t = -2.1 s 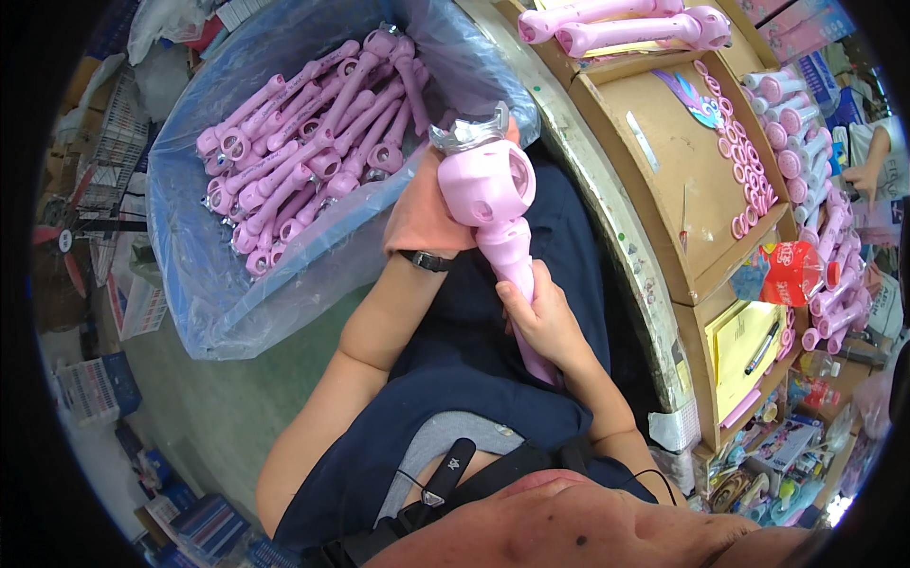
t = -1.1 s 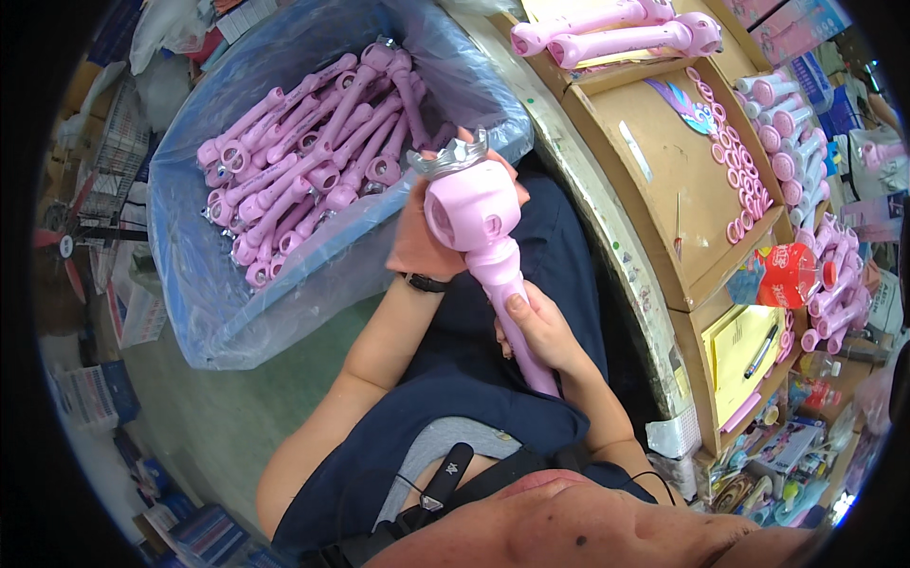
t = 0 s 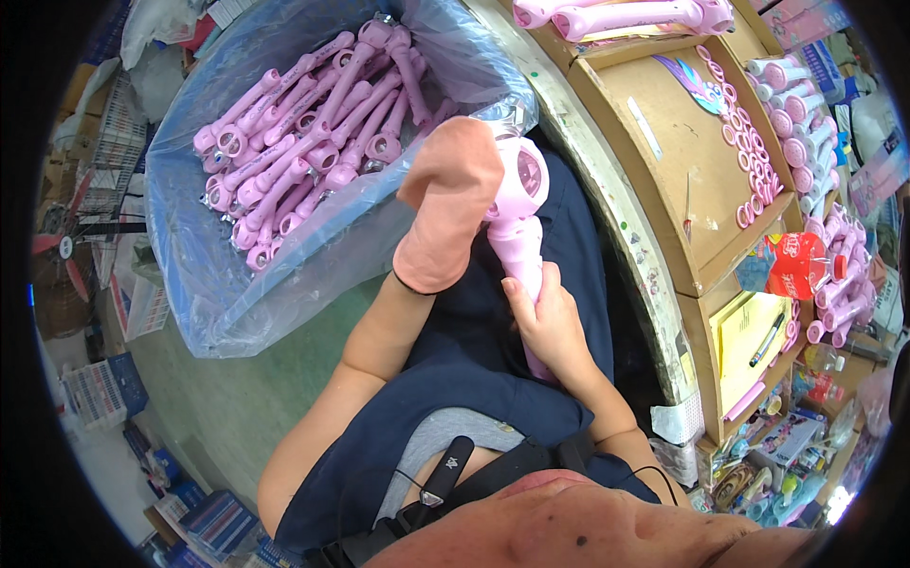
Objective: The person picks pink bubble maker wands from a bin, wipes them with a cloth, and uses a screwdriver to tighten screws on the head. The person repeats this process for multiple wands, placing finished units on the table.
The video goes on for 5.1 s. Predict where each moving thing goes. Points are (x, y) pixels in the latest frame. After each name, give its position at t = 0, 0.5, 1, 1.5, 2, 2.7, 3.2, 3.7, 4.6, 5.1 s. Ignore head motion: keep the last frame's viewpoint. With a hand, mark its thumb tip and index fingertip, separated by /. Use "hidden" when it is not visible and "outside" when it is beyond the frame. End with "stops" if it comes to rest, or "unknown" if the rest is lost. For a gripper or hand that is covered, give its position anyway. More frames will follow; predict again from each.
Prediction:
pink bubble wand with silver crown: (515, 239) (511, 239) (517, 238) (518, 241) (542, 180) (606, 282) (603, 283) (598, 279) (621, 278) (621, 278)
salmon-colored wiping cloth: (446, 199) (441, 207) (435, 205) (444, 200) (510, 204) (580, 241) (580, 241) (572, 238) (599, 238) (598, 239)
small metal craft knife: hidden hidden hidden hidden hidden (693, 365) (715, 288) (694, 286) (691, 290) (698, 290)
left hand: (478, 171)/(475, 148) (467, 150)/(476, 159) (459, 145)/(456, 109) (497, 167)/(488, 137) (494, 124)/(582, 139) (630, 232)/(638, 240) (626, 234)/(635, 231) (619, 213)/(625, 222) (649, 225)/(648, 236) (645, 221)/(650, 235)
right hand: (503, 281)/(526, 274) (499, 287)/(531, 276) (509, 281)/(524, 276) (512, 283)/(518, 280) (567, 284)/(573, 266) (679, 364)/(692, 361) (692, 287)/(714, 292) (690, 283)/(708, 289) (681, 289)/(705, 292) (688, 292)/(709, 297)

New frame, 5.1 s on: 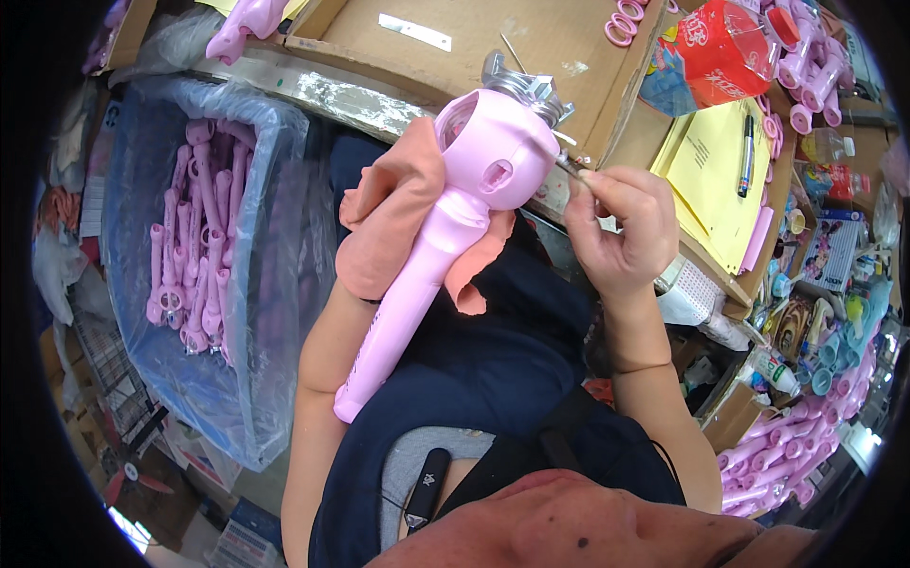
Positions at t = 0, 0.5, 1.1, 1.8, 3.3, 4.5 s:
pink bubble wand with silver crown: (454, 227) (431, 220) (399, 248) (387, 239) (380, 233) (324, 217)
salmon-colored wiping cloth: (391, 210) (376, 217) (340, 260) (334, 249) (327, 256) (286, 248)
small metal craft knife: (576, 173) (611, 232) hidden hidden hidden hidden
thin screwdriver with red handle: (515, 58) (515, 58) (515, 58) (515, 58) (515, 58) (527, 82)
left hand: (429, 149)/(468, 149) (445, 140)/(478, 136) (337, 171)/(411, 138) (323, 158)/(397, 171) (344, 185)/(386, 162) (246, 179)/(355, 148)
right hand: (568, 182)/(592, 177) (610, 226)/(617, 225) (454, 186)/(482, 95) (402, 189)/(442, 78) (398, 181)/(434, 79) (539, 103)/(551, 89)

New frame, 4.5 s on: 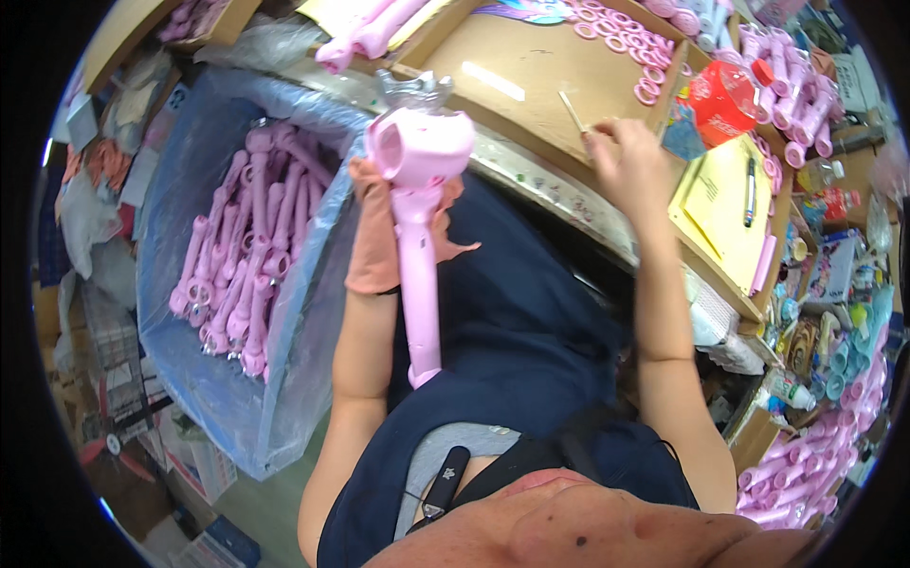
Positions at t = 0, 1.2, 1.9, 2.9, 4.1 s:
pink bubble wand with silver crown: (414, 213) (405, 206) (409, 209) (391, 199) (399, 225)
salmon-colored wiping cloth: (374, 234) (365, 229) (372, 238) (359, 259) (349, 270)
thin screwdriver with red handle: (582, 128) (506, 188) (477, 196) (485, 215) (485, 251)
left hand: (353, 165)/(445, 163) (357, 168)/(426, 162) (402, 190)/(407, 189) (427, 212)/(409, 193) (407, 223)/(354, 185)
right hand: (588, 146)/(597, 136) (526, 203)/(528, 183) (496, 211)/(496, 191) (491, 228)/(500, 213) (484, 263)/(498, 259)

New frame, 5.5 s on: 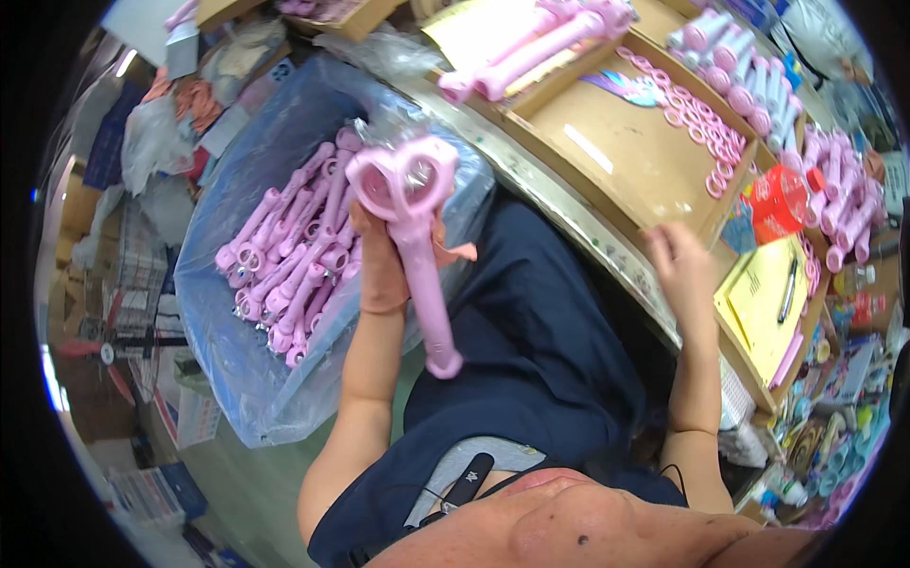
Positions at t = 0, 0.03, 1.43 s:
pink bubble wand with silver crown: (412, 239) (407, 225) (496, 238)
salmon-colored wiping cloth: (381, 263) (379, 259) (457, 264)
thin screwdriver with red handle: (658, 239) (668, 207) (664, 226)
left hand: (389, 220)/(435, 193) (365, 205)/(430, 176) (483, 219)/(503, 213)
right hand: (628, 267)/(630, 268) (650, 239)/(657, 239) (552, 326)/(548, 294)

